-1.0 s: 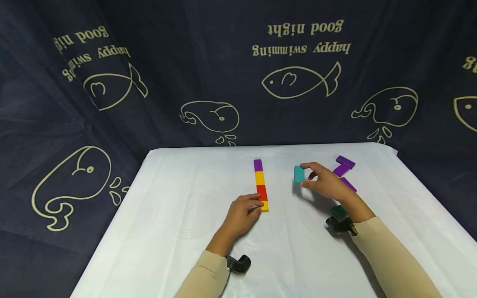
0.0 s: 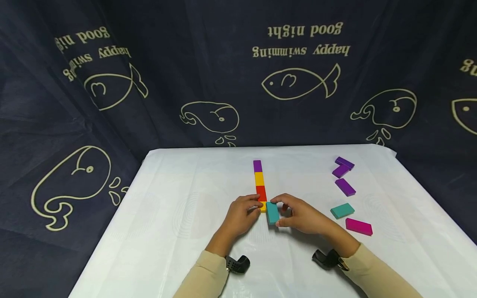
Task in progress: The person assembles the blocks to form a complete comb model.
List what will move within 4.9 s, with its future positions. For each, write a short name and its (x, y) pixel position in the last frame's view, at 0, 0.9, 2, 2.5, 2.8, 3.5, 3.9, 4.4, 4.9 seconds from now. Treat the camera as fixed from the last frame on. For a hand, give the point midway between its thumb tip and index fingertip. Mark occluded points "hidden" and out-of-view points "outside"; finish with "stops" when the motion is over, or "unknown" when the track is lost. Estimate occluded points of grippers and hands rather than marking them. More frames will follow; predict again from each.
teal rectangular block: (273, 214) (268, 230) (263, 222) stops
left hand: (262, 208) (261, 208) (261, 208) (261, 208) (261, 208) (262, 208) (261, 208) (263, 215) (262, 219)
right hand: (274, 215) (270, 232) (266, 223) stops

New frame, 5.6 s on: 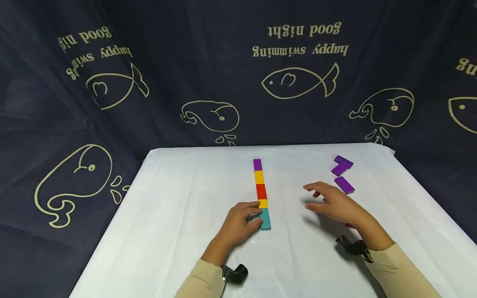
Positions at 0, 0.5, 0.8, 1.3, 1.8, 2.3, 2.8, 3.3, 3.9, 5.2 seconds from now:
teal rectangular block: (341, 208) (341, 208) (341, 209) (337, 208) (335, 208) (332, 208) (331, 207) (318, 207) (291, 214) (273, 241)
right hand: (306, 199) (343, 201) (347, 204) (339, 207) (335, 208) (333, 210) (334, 208) (320, 208) (293, 216) (274, 244)

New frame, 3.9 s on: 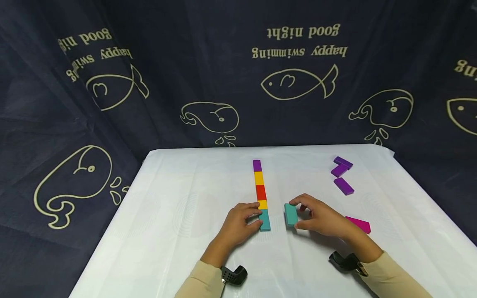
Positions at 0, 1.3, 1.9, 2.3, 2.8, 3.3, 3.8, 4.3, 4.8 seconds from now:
teal rectangular block: (291, 215) (272, 242) (270, 242) stops
right hand: (292, 217) (273, 245) (272, 245) (269, 245) (268, 245) (268, 245) (269, 245) (269, 245) (275, 231)

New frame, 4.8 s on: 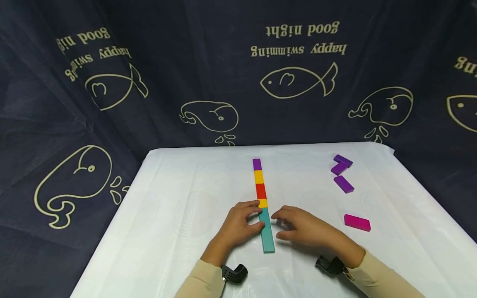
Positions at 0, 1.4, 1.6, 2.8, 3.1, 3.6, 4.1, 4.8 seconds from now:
purple rectangular block: (344, 184) (344, 184) (344, 184) (342, 184) (340, 184) (321, 179) (305, 177) (299, 173)
left hand: (264, 218) (261, 181) (261, 180) unknown
right hand: (275, 229) (350, 180) (349, 180) (346, 186) (346, 187) (327, 178) (312, 177) (304, 175)

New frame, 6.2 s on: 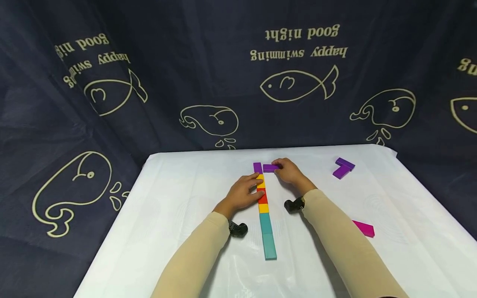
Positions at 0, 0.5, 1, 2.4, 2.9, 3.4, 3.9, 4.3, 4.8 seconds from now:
right hand: (275, 168) (273, 167) (274, 166) (275, 166) (275, 166) (275, 166) (276, 164) (299, 161) (348, 189)

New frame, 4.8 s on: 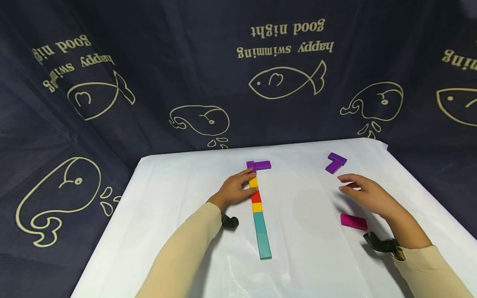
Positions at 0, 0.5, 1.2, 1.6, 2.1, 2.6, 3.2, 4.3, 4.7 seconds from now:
magenta rectangular block: (354, 222) (354, 222) (350, 218) (350, 217) (346, 213) (333, 203) (298, 185) (274, 177) (273, 177)
right hand: (339, 184) (352, 209) (350, 220) (349, 220) (346, 215) (334, 203) (299, 185) (274, 177) (276, 176)

